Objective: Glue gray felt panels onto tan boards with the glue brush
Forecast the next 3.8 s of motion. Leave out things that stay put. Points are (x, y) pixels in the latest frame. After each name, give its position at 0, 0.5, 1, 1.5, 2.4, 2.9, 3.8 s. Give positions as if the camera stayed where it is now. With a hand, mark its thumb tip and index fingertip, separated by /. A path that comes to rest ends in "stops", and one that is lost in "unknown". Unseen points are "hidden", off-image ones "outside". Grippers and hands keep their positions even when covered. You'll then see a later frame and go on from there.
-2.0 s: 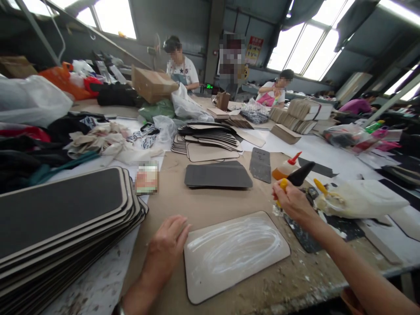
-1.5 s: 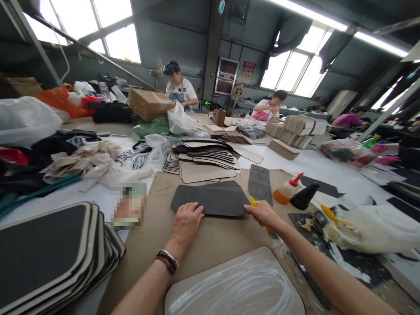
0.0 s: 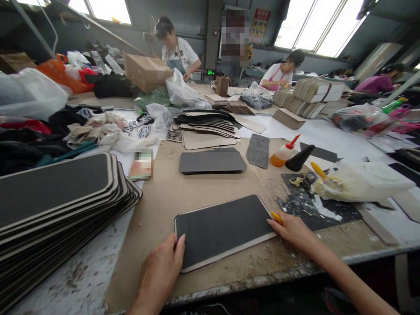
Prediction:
yellow-handled glue brush: (278, 219) (276, 219) (278, 219) (278, 219) (278, 219) (280, 206) (259, 198)
gray felt panel: (225, 229) (225, 231) (230, 227) (228, 226) (219, 229) (224, 227) (235, 231)
left hand: (179, 238)/(178, 255) (181, 237)/(177, 252) (181, 239)/(177, 249) (203, 279)/(208, 249) (200, 268)/(208, 248) (206, 262)/(210, 239) (202, 233)/(199, 210)

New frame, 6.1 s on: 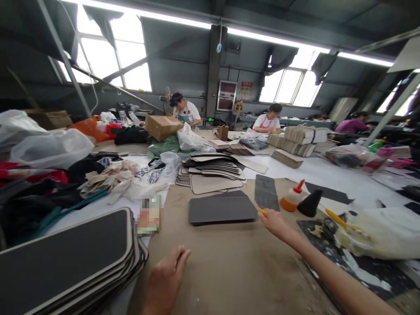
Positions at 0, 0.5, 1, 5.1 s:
yellow-handled glue brush: (264, 213) (240, 190) (233, 201) hidden
left hand: (189, 251)/(187, 258) (207, 225)/(206, 213) (219, 216)/(220, 224) unknown
right hand: (261, 212)/(263, 218) (238, 191)/(240, 193) (215, 218)/(212, 217) (211, 164)/(210, 163)

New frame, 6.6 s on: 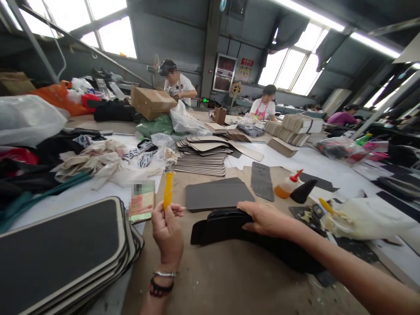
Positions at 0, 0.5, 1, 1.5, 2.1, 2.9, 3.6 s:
yellow-handled glue brush: (169, 186) (185, 201) (188, 225) (192, 237) (196, 212) (210, 211) (200, 225)
bunch of tan boards with black backs: (256, 231) (242, 238) (241, 276) (237, 278) (239, 280) (236, 282) (242, 293)
left hand: (169, 206)/(171, 206) (181, 228)/(182, 225) (184, 251)/(181, 249) (190, 267)/(185, 259) (190, 232)/(188, 228) (199, 228)/(197, 223) (190, 250)/(190, 244)
right hand: (248, 226)/(242, 218) (246, 239)/(239, 239) (293, 274)/(290, 257) (286, 251)/(281, 241) (262, 227)/(260, 233) outside/(278, 269) outside/(279, 270)

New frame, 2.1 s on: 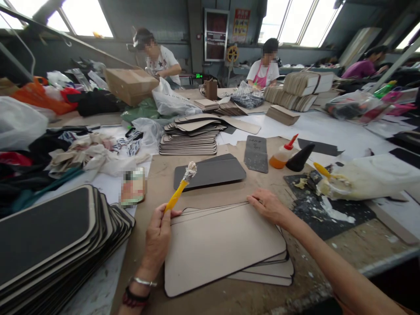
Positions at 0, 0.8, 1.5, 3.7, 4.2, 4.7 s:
yellow-handled glue brush: (178, 192) (194, 190) (183, 203) hidden (332, 231) (240, 242)
bunch of tan boards with black backs: (224, 247) (224, 248) (229, 259) (225, 262) stops
left hand: (171, 210)/(172, 207) (182, 206)/(183, 201) (173, 226)/(175, 221) (198, 314)/(193, 281) outside/(181, 304) outside/(180, 303)
right hand: (249, 199)/(249, 205) (264, 274)/(264, 235) (278, 281)/(266, 236) unknown

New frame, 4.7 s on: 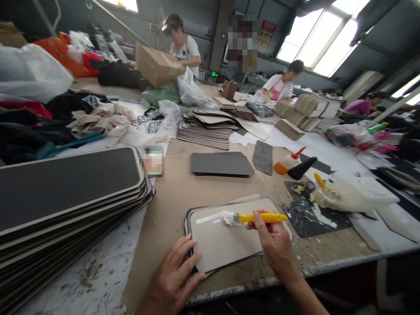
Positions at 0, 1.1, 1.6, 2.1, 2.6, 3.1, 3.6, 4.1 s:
yellow-handled glue brush: (255, 218) (319, 249) (311, 223) (246, 242) (308, 244) (288, 223) (265, 216) (270, 260)
right hand: (256, 214)/(256, 212) (321, 248)/(319, 246) (303, 218)/(301, 216) (248, 244)/(246, 238) (304, 244)/(301, 240) (291, 226)/(288, 223) (272, 218)/(270, 214) (272, 264)/(267, 257)

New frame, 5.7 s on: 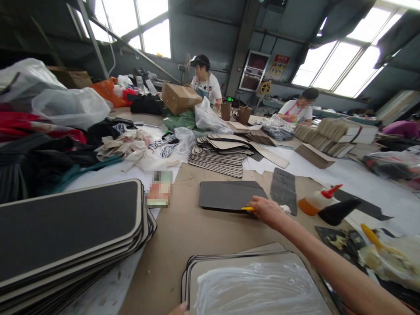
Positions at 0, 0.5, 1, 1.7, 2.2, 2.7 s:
yellow-handled glue brush: (257, 209) (251, 205) (302, 287) outside outside hidden
gray felt panel: (233, 196) (232, 196) (256, 228) outside outside outside
right hand: (252, 210)/(249, 213) (251, 207)/(251, 212) (285, 273)/(268, 259) outside outside unknown

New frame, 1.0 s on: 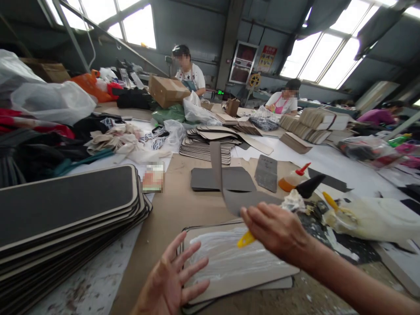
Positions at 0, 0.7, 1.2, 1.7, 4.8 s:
yellow-handled glue brush: (262, 227) outside outside hidden hidden
gray felt panel: (233, 194) outside outside outside (239, 256)
right hand: (251, 220)/(241, 214) outside outside unknown

